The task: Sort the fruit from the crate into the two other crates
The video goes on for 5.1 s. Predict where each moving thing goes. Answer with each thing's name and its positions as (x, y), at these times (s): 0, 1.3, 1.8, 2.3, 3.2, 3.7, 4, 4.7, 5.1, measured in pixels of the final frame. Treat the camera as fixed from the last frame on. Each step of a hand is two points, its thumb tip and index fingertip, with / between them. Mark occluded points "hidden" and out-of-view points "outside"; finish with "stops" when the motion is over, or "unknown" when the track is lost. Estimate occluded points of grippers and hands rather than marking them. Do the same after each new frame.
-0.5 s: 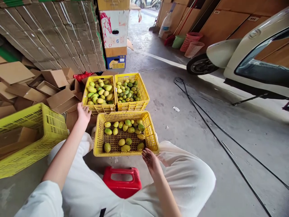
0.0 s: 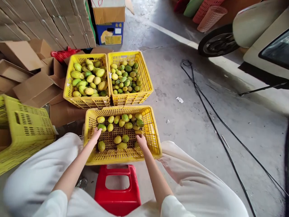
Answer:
yellow lemon with green patch: (110, 127) (112, 124) (114, 131) (115, 129) (110, 128) (108, 126) (103, 123) (109, 127) (108, 120)
large pale yellow lemon: (139, 133) hidden (143, 138) (146, 135) (141, 129) (148, 130) (153, 126) (143, 132) (143, 127)
left hand: (102, 125)/(102, 125) (117, 129)/(114, 119) (114, 128)/(114, 123) (112, 125)/(116, 123) (109, 122)/(114, 118) (106, 119)/(111, 118) (102, 113)/(110, 117) (111, 123)/(114, 119) (104, 115)/(110, 111)

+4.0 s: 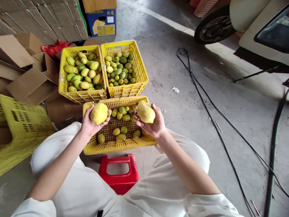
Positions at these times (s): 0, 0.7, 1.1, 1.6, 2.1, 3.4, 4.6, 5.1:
yellow lemon with green patch: (99, 113) (106, 117) (104, 110) (105, 112) (110, 114) (101, 108) (110, 114) (112, 117)
large pale yellow lemon: (146, 112) (137, 118) (136, 113) (139, 114) (136, 116) (137, 109) (133, 113) (132, 115)
left hand: (97, 103)/(105, 106) (107, 111)/(110, 109) (99, 105)/(105, 102) (99, 106)/(106, 104) (103, 109)/(111, 106) (96, 105)/(102, 101) (105, 112)/(110, 102) (108, 112)/(113, 105)
right hand: (147, 104)/(138, 105) (137, 111)/(131, 110) (140, 114)/(133, 107) (144, 109)/(135, 105) (141, 111)/(132, 109) (143, 108)/(136, 104) (139, 113)/(133, 105) (137, 112)/(132, 108)

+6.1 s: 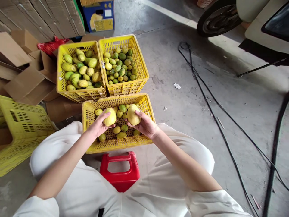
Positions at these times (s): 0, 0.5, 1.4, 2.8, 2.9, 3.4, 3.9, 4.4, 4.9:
yellow lemon with green patch: (109, 117) (110, 116) (112, 120) (106, 113) (105, 113) (110, 113) (110, 117) (110, 117) (112, 121)
large pale yellow lemon: (134, 115) (136, 115) (137, 113) (141, 110) (142, 110) (140, 109) (137, 114) (137, 114) (135, 116)
left hand: (111, 112)/(112, 108) (110, 110)/(112, 109) (108, 112)/(113, 111) (100, 107)/(108, 105) (101, 105)/(108, 106) (105, 109)/(110, 104) (105, 110)/(111, 108) (107, 110)/(112, 110) (112, 115)/(115, 112)
right hand: (134, 111)/(132, 108) (135, 112)/(133, 108) (140, 105)/(133, 107) (148, 106)/(140, 101) (147, 105)/(140, 102) (145, 106)/(139, 104) (144, 108)/(137, 107) (139, 108)/(133, 108) (134, 112)/(131, 109)

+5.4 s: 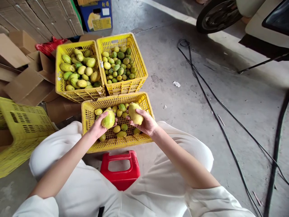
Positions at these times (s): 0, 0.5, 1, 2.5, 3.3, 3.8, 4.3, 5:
yellow lemon with green patch: (108, 119) (107, 118) (112, 116) (109, 117) (96, 117) (94, 120) (108, 112) hidden
large pale yellow lemon: (135, 113) (137, 111) (135, 111) (130, 119) (128, 125) (80, 76) stops
left hand: (109, 112)/(111, 111) (107, 110)/(110, 111) (108, 111)/(111, 110) (110, 114)/(109, 109) (95, 110)/(95, 111) (93, 112)/(93, 113) (108, 103)/(107, 102) (95, 104)/(99, 104)
right hand: (133, 109)/(130, 107) (137, 106)/(131, 104) (138, 108)/(132, 103) (129, 116)/(126, 111) (124, 117)/(123, 117) (126, 109)/(121, 107) (147, 107)/(148, 106) (147, 119)/(148, 119)

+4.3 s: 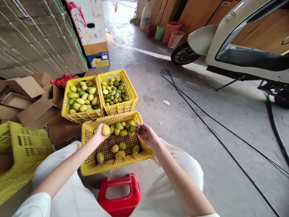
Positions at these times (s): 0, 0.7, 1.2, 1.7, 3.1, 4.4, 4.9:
large wrinkled yellow-green lemon: hidden hidden hidden hidden (102, 142) (100, 157) (98, 156)
small yellow-green lemon: hidden (120, 125) (120, 125) (120, 125) (119, 129) (117, 151) (118, 154)
left hand: (105, 122)/(104, 121) (94, 123)/(98, 123) (107, 135)/(105, 132) (112, 133)/(109, 128) (99, 136)/(102, 138) (92, 156)/(96, 148) (89, 154)/(96, 148)
right hand: (137, 124)/(138, 123) (140, 135)/(140, 135) (130, 133)/(129, 130) unknown

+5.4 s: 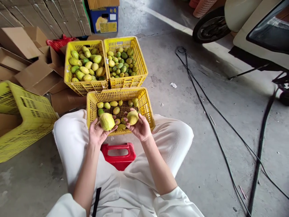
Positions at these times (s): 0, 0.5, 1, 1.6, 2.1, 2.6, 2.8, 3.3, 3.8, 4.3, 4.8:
small yellow-green lemon: (132, 118) (134, 119) (133, 118) (138, 120) (143, 118) (134, 112) (135, 118) (135, 115) (133, 111) (135, 113) (133, 115)
right hand: (136, 114)/(132, 111) (138, 113)/(132, 111) (137, 113)/(133, 111) (138, 113)/(136, 112) (146, 113)/(140, 111) (139, 111)/(136, 105) (134, 113)/(134, 111) (135, 110)/(131, 108) (136, 111)/(134, 105) (140, 112)/(135, 104) (139, 111)/(134, 107)

